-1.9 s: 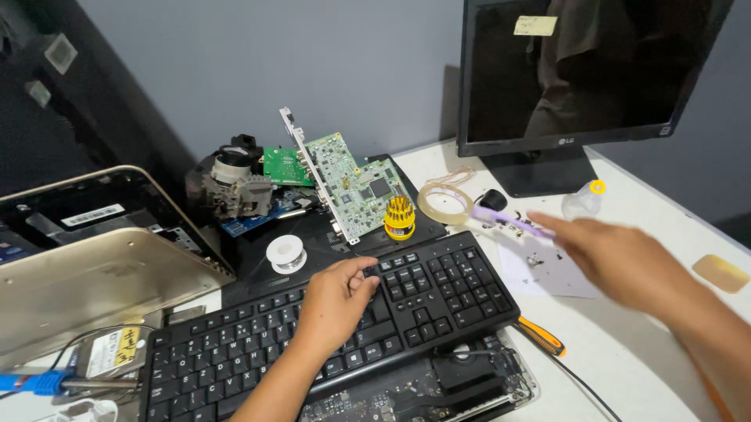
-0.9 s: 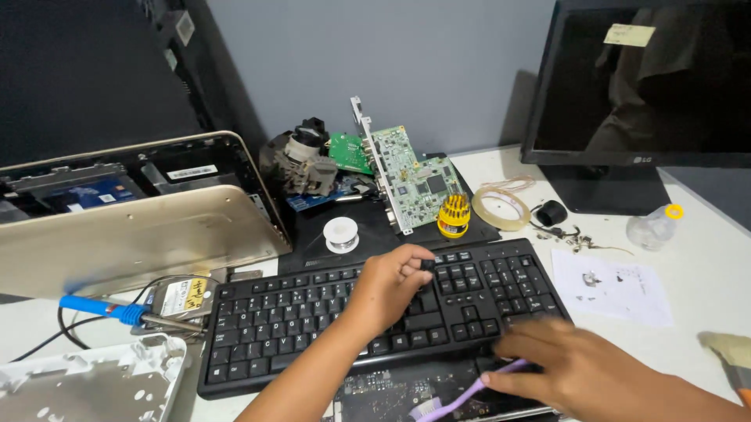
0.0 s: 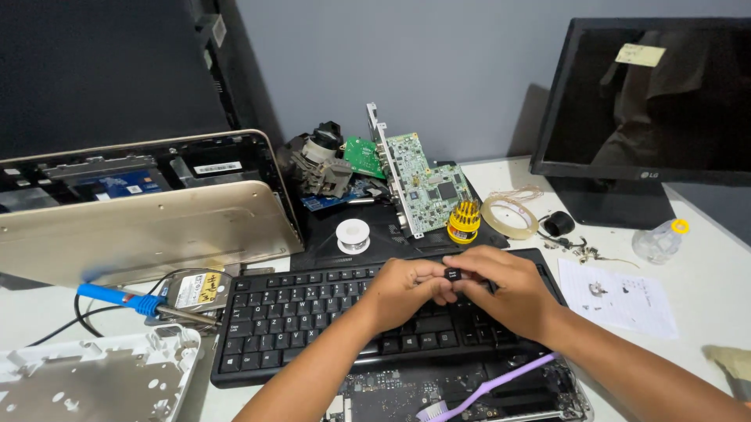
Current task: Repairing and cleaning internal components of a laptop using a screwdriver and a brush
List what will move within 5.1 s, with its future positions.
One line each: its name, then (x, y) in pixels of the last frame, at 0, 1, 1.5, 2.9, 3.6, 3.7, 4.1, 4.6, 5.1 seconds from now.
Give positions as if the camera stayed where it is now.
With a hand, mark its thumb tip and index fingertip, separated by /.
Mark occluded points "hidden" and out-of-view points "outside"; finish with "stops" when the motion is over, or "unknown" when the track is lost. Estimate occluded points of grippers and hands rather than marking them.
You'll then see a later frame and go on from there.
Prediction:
black keyboard: (387, 319) (387, 319) (387, 319) (387, 319) (370, 324) (365, 325) (362, 338) (351, 340) (356, 336)
orange and black screwdriver: (596, 356) (596, 356) (596, 356) (596, 356) (596, 356) (596, 356) (581, 350) (612, 261) (603, 308)
small black keycap: (453, 274) (539, 267) (535, 263) (530, 262) hidden hidden hidden hidden hidden
left hand: (451, 285)/(457, 286) (451, 293)/(459, 280) (452, 292)/(459, 280) (455, 300)/(461, 278) (446, 339)/(451, 276) (439, 343)/(446, 276) (422, 355)/(434, 275) (409, 366)/(424, 283) (496, 379)/(498, 309)
right hand: (453, 282)/(445, 261) (547, 265)/(540, 274) (536, 264)/(534, 267) (533, 265)/(519, 242) (549, 360)/(543, 352) (590, 343)/(577, 332) (588, 358)/(560, 315) (623, 281)/(621, 262) (577, 310)/(599, 309)

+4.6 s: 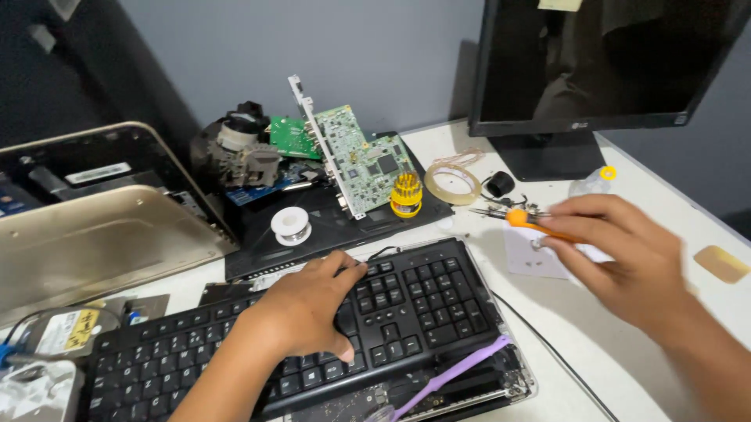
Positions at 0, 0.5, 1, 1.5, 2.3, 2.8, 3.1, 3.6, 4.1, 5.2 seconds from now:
orange and black screwdriver: (534, 223) (532, 268) (490, 288) hidden hidden (499, 278) (490, 280) (466, 258) (472, 253) (458, 283)
left hand: (353, 356)/(363, 266) (438, 355)/(437, 283) (439, 355)/(437, 282) (439, 367)/(439, 285) (438, 356)/(435, 276) (439, 347)/(434, 275) (437, 333)/(430, 270) (436, 334)/(431, 270) (437, 333)/(431, 270) (431, 319)/(417, 253)
right hand: (546, 241)/(543, 222) (509, 274)/(529, 270) (488, 294)/(507, 292) (499, 312)/(475, 279) (489, 297)/(458, 266) (496, 287)/(464, 267) (495, 280)/(466, 258) (449, 271)/(473, 273) (451, 264)/(471, 273) (435, 292)/(463, 300)

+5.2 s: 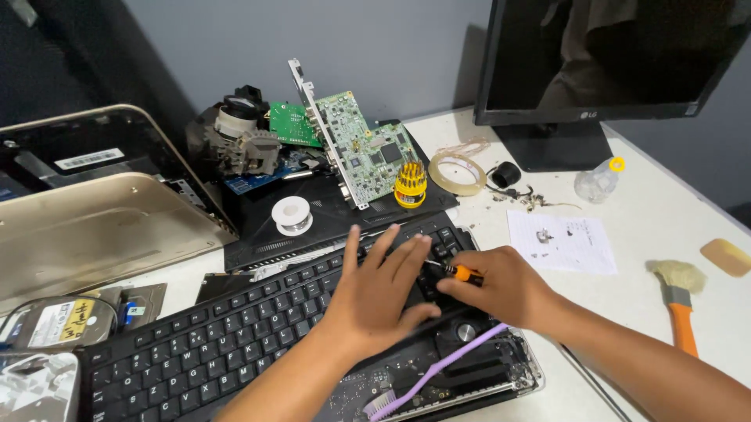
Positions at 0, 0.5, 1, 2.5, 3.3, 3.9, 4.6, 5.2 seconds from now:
orange and black screwdriver: (466, 274) (478, 249) (483, 246) hidden hidden hidden hidden (475, 244)
left hand: (439, 310)/(424, 243) (426, 295)/(427, 277) (426, 295)/(425, 277) (427, 296)/(426, 275) (426, 296)/(425, 275) (426, 293)/(423, 280) (422, 285)/(419, 275) (420, 286)/(416, 274)
right hand: (442, 283)/(470, 291) (465, 262)/(450, 239) (471, 253)/(460, 247) (481, 251)/(474, 245) (440, 242)/(465, 236) (442, 243)/(470, 240) (444, 246)/(468, 254) (474, 247)/(478, 245)

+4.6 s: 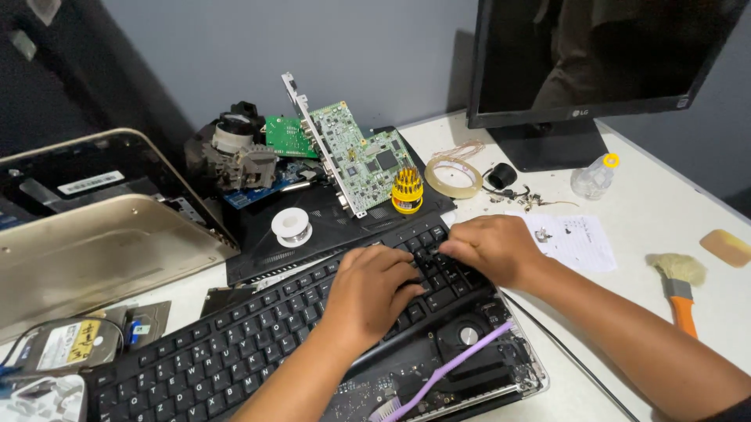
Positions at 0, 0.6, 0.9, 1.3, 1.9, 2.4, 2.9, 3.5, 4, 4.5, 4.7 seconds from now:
orange and black screwdriver: hidden (474, 245) (490, 227) (479, 232) (475, 244) hidden hidden (481, 247) (480, 250) (495, 241) (478, 247)
left hand: (423, 288)/(419, 278) (421, 289)/(416, 278) (418, 291)/(414, 280) (418, 292)/(414, 281) (418, 293)/(414, 282) (418, 293)/(413, 281) (418, 292)/(413, 281) (420, 291)/(415, 280) (427, 318)/(416, 307) stops
right hand: (443, 249)/(468, 256) (473, 249)/(477, 246) (492, 236)/(479, 246) (474, 250)/(475, 248) (465, 253)/(477, 249) (482, 254)/(449, 256) (478, 261)/(450, 258) (462, 258)/(450, 244) (491, 257)/(480, 254) (473, 261)/(473, 270) (462, 263)/(465, 267)

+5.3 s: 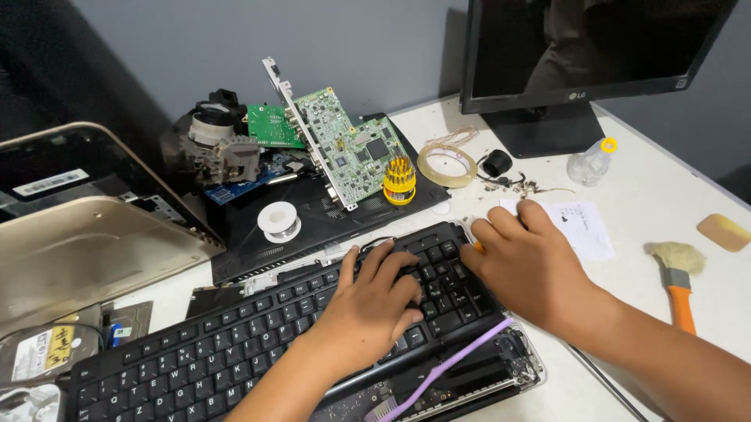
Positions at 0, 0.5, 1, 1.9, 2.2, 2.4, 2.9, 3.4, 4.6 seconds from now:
left hand: (418, 316)/(409, 303) (421, 314)/(412, 303) (420, 313)/(410, 302) (420, 313)/(410, 300) (419, 309)/(408, 301) (420, 306)/(409, 299) (418, 295)/(413, 288) (459, 269)/(460, 237) (451, 234)/(439, 234)
right hand: (492, 246)/(490, 259) (478, 258)/(488, 259) (467, 258)/(483, 253) (450, 250)/(480, 250) (448, 252)/(491, 258) (448, 247)/(494, 259) (444, 243)/(483, 254) (454, 241)/(477, 249) (462, 267)/(455, 255)

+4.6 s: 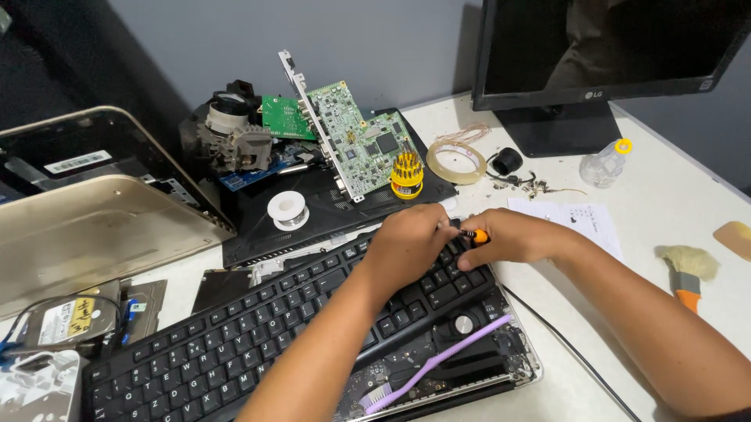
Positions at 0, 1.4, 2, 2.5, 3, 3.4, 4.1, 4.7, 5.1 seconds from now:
orange and black screwdriver: (480, 237) (473, 234) (475, 220) (475, 231) (450, 244) hidden hidden hidden hidden
left hand: (451, 230)/(440, 230) (439, 226)/(434, 233) (442, 223)/(440, 216) (439, 222)/(425, 207) (414, 183)/(415, 172) (427, 242)/(438, 242) (397, 238)/(406, 228) stops
right hand: (462, 264)/(456, 252) (463, 246)/(472, 238) (466, 233)/(445, 217) (474, 242)/(442, 235) (458, 248)/(431, 232) (430, 413)/(430, 411) (439, 244)/(430, 233) (440, 247)/(435, 254) (447, 243)/(433, 229)

